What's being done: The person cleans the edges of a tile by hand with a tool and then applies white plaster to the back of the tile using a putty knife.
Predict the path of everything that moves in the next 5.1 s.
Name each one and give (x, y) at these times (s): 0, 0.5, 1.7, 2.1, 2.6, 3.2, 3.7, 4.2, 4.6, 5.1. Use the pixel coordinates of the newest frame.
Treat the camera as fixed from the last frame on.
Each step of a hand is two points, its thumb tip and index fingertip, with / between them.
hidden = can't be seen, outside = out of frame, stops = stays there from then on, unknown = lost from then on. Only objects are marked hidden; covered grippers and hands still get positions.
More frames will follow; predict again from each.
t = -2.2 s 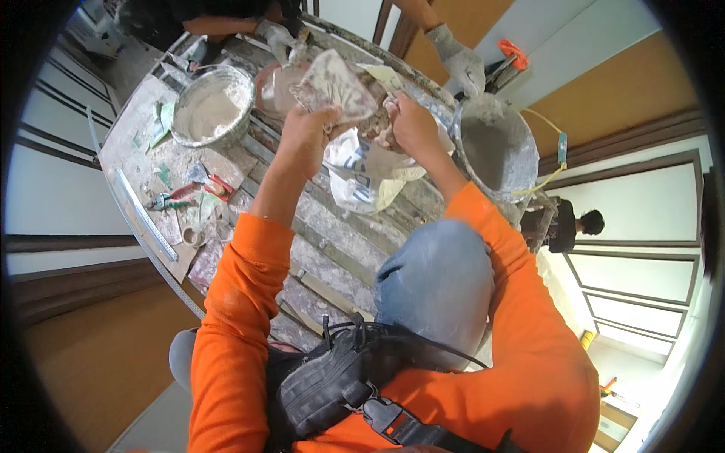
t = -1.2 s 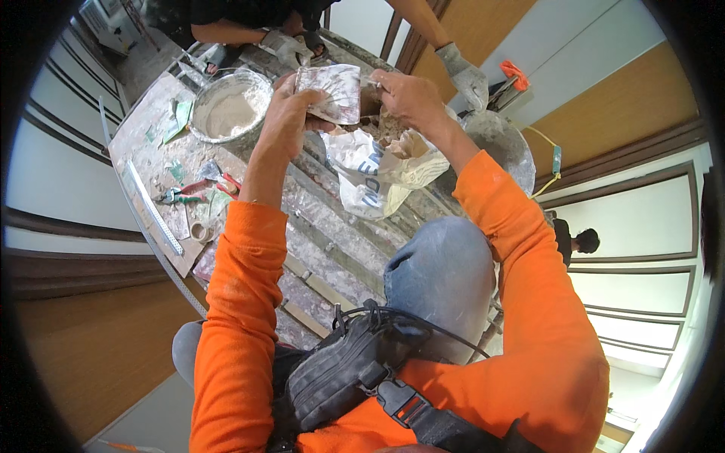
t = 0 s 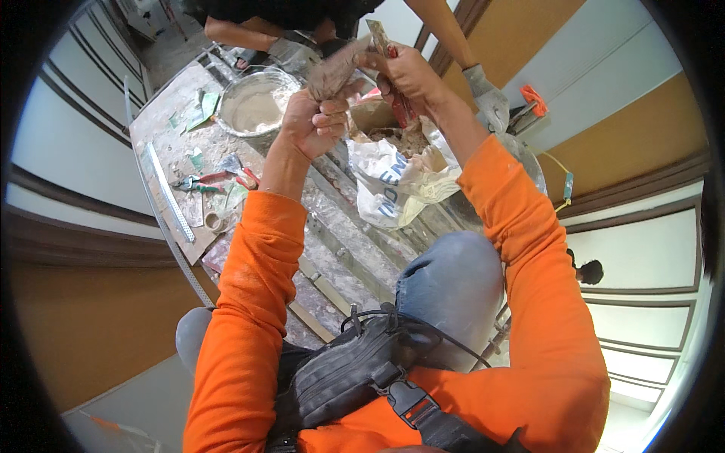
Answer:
small plaster-stained reddish square plate: (338, 68) (278, 41) (333, 59) (336, 60) (327, 57) (324, 55) (333, 59) (330, 50) (327, 45) (325, 43)
red-handled utility knife: (392, 75) (330, 52) (379, 80) (384, 90) (384, 111) (386, 113) (388, 113) hidden hidden hidden
left hand: (331, 83)/(359, 84) (250, 41)/(254, 25) (342, 65)/(344, 56) (345, 71)/(349, 53) (333, 64)/(337, 50) (335, 70)/(341, 59) (346, 79)/(356, 63) (342, 70)/(349, 60) (341, 73)/(345, 60) (336, 69)/(342, 56)
right hand: (358, 57)/(362, 60) (294, 33)/(311, 38) (361, 28)/(359, 42) (356, 28)/(359, 38) (342, 33)/(349, 40) (325, 54)/(333, 59) (349, 47)/(361, 46) (337, 45)/(349, 45) (325, 51)/(336, 49) (316, 57)/(327, 53)

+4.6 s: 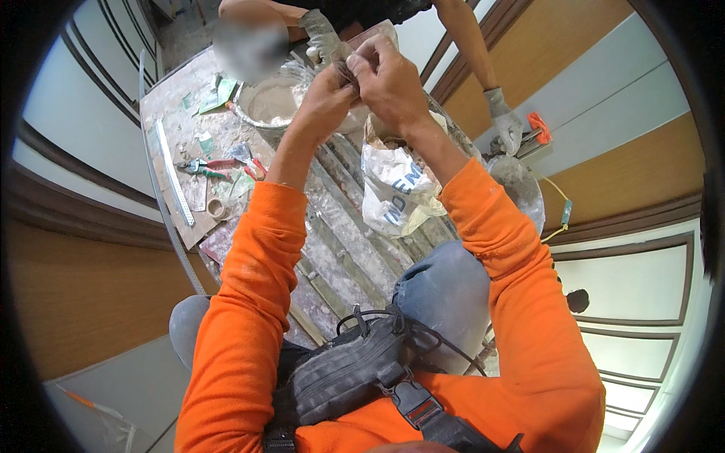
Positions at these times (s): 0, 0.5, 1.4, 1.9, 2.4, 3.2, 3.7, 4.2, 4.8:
small plaster-stained reddish square plate: (360, 50) (358, 48) (360, 57) (367, 60) (376, 68) (354, 40) (378, 50) (354, 60) (365, 75)
red-handled utility knife: hidden hidden (368, 60) (387, 59) (403, 57) (421, 93) (418, 88) (380, 98) (392, 103)
left hand: (370, 78)/(373, 66) (365, 74)/(372, 63) (357, 70)/(362, 65) (364, 69)/(368, 60) (371, 74)/(375, 67) (340, 53)/(342, 38) (343, 57)/(343, 37) (350, 41)/(349, 26) (356, 59)/(364, 33)
right hand: (360, 55)/(369, 55) (350, 59)/(361, 57) (372, 62)/(372, 50) (392, 58)/(389, 51) (400, 63)/(403, 52) (405, 51)/(403, 60) (399, 53)/(402, 58) (361, 92)/(362, 82) (384, 61)/(364, 65)

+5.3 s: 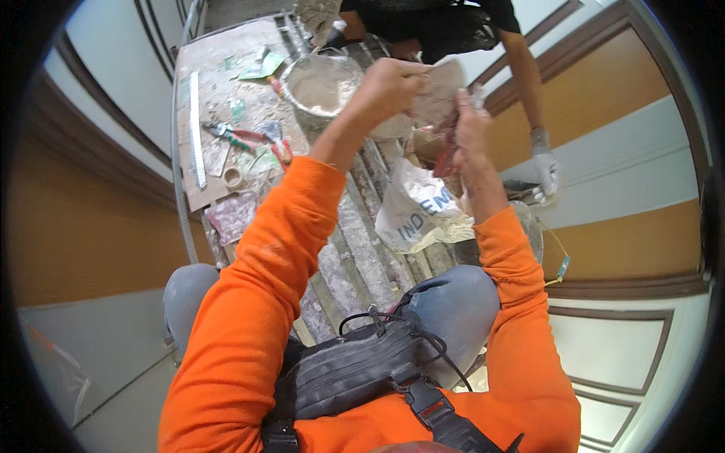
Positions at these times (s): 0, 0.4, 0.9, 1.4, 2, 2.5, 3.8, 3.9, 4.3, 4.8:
small plaster-stained reddish square plate: (437, 93) (462, 87) (421, 85) (419, 77) (416, 90) (401, 65) (390, 107) (384, 106) (327, 112) (254, 163)
red-handled utility knife: (455, 130) (472, 131) (462, 102) (442, 110) (466, 125) (444, 122) (428, 110) (434, 105) (406, 149) (394, 167)
left hand: (426, 80)/(431, 75) (424, 79)/(422, 75) (398, 58)/(392, 56) (411, 66)/(430, 70) (400, 82)/(403, 78) (382, 58)/(386, 53) (363, 72)/(372, 78) (347, 78)/(359, 83) (322, 115)/(320, 104) (256, 165)/(248, 164)
right hand: (458, 91)/(447, 100) (488, 90)/(483, 100) (448, 84)/(446, 90) (417, 95)/(425, 73) (474, 83)/(469, 90) (443, 92)/(439, 103) (411, 109)/(413, 108) (412, 107)/(415, 107) (394, 113)/(392, 113) (369, 148)/(363, 143)

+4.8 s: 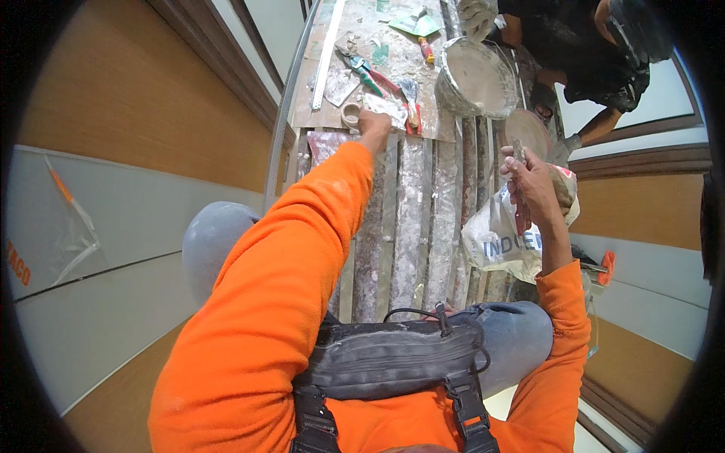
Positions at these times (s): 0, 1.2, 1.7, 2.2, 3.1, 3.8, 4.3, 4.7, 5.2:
small plaster-stained reddish square plate: (385, 111) (413, 135) stops
wide plaster-stained reddish rectangular plate: (331, 148) (331, 148) (331, 148) (344, 152) outside hidden hidden hidden hidden
red-handled utility knife: (521, 189) (514, 189) (510, 182) (508, 167) (562, 23) hidden hidden hidden hidden
left hand: (381, 113)/(372, 109) (411, 141)/(403, 141) (389, 141)/(374, 139) (331, 140)/(315, 138) outside unknown
right hand: (510, 159)/(505, 151) (504, 164)/(498, 158) (499, 161)/(497, 152) (503, 148)/(496, 141) outside unknown

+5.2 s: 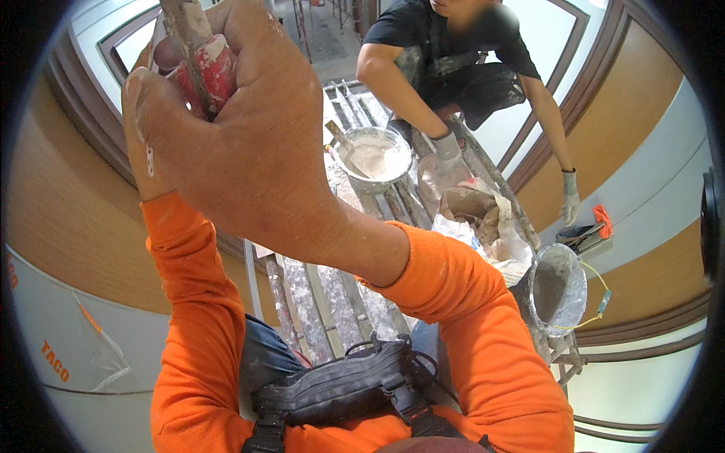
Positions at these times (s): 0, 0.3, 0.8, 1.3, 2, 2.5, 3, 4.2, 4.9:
wide plaster-stained reddish rectangular plate: (151, 91) (158, 76) (216, 73) (221, 84) (217, 87) (203, 70) (251, 44) (273, 27) (302, 57)
red-handled utility knife: (204, 70) (216, 62) (297, 46) (294, 67) (298, 80) (311, 81) (333, 59) (348, 93) (378, 80)
left hand: (147, 70)/(173, 44) (137, 54)/(159, 33) (170, 49)/(177, 36) (194, 45)/(205, 34) (185, 44)/(196, 35) (152, 58)/(159, 47) (192, 36)/(211, 22) (278, 29)/(286, 24) (310, 62)/(315, 61)
right hand: (146, 79)/(199, 51) (182, 54)/(226, 35) (279, 55)/(288, 47) (286, 70)/(300, 78) (291, 83)/(305, 90) (304, 87)/(316, 93) (300, 37)/(307, 52) (331, 55)/(329, 72) (372, 26)/(360, 42)

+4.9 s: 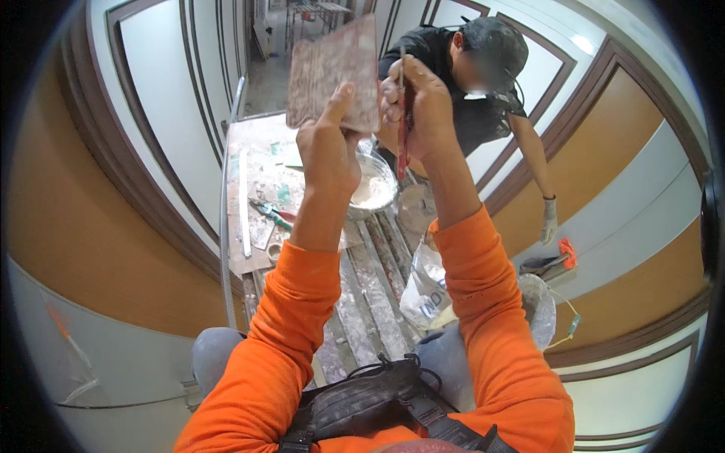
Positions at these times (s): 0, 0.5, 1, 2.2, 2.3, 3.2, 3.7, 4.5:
wide plaster-stained reddish rectangular plate: (334, 77) (360, 122) (356, 132) (360, 137) (362, 137) (369, 143) (368, 143) (363, 144)
red-handled utility knife: (403, 116) (403, 163) (401, 179) (403, 185) (406, 185) (409, 200) (408, 201) (402, 203)
left hand: (346, 85)/(347, 84) (381, 127)/(382, 126) (371, 134)/(379, 138) (384, 138)/(386, 141) (387, 140)/(389, 144) (389, 149)/(391, 155) (387, 149)/(389, 155) (381, 147)/(384, 151)
right hand: (407, 61)/(395, 75) (401, 115)/(385, 117) (397, 131)/(382, 137) (401, 138)/(389, 146) (407, 138)/(393, 145) (410, 157)/(400, 169) (411, 156)/(396, 165) (404, 164)/(392, 177)

